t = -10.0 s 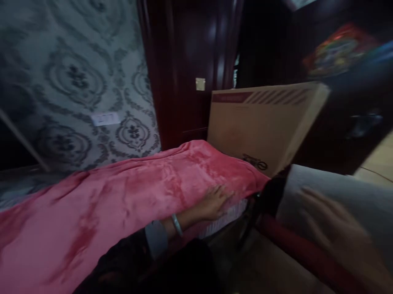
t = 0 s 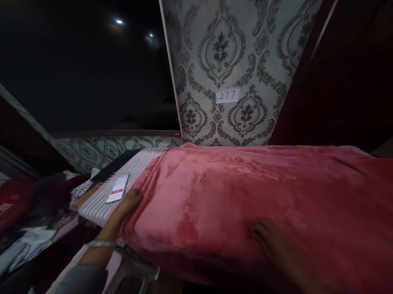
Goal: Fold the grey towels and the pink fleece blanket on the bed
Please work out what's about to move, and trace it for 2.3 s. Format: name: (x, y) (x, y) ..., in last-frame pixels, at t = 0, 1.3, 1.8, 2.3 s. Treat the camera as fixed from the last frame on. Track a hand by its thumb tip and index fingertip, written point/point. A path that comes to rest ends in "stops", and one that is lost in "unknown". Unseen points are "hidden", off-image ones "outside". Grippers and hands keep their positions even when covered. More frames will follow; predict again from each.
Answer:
pink fleece blanket: (258, 204) (251, 188) (261, 186) (262, 183)
right hand: (250, 226)/(251, 221) (301, 232)/(291, 227) outside outside

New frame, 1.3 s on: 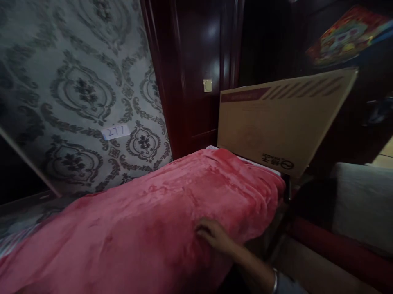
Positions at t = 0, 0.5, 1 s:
pink fleece blanket: (160, 220) (176, 207) (177, 203)
right hand: (200, 233)/(194, 234) (262, 169)/(260, 162) (271, 162)/(271, 162)

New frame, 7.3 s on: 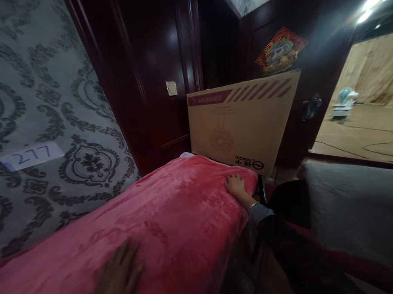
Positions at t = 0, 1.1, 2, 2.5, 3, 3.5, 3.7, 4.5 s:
pink fleece blanket: (157, 233) (157, 224) (160, 223) (158, 229) (159, 228) (164, 223) (166, 219) (169, 221)
left hand: (138, 259)/(139, 242) (170, 232)/(173, 215) (171, 235)/(173, 217) unknown
right hand: (226, 180)/(228, 179) (196, 176)/(195, 175) (196, 153)/(194, 148) (192, 160)/(192, 156) (187, 163)/(188, 159) (224, 174)/(225, 170) (239, 175)/(240, 173) (255, 175)/(259, 175)

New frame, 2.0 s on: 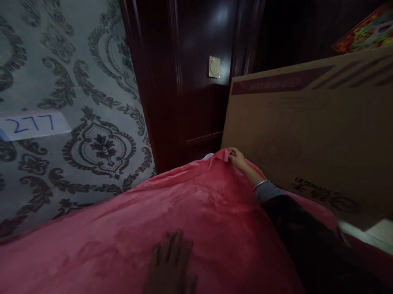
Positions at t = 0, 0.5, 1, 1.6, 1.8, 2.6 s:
pink fleece blanket: (169, 237) (165, 241) (166, 241) (175, 239) (177, 235) (180, 236)
right hand: (229, 156)/(226, 149) (220, 163)/(220, 158) (214, 166)/(214, 160) (270, 197)/(269, 189) (299, 206)/(298, 202) (330, 213)/(336, 216)

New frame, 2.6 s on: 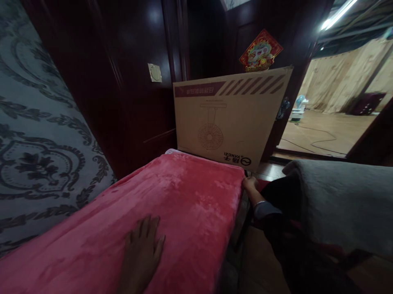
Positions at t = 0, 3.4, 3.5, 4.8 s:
pink fleece blanket: (154, 229) outside outside outside

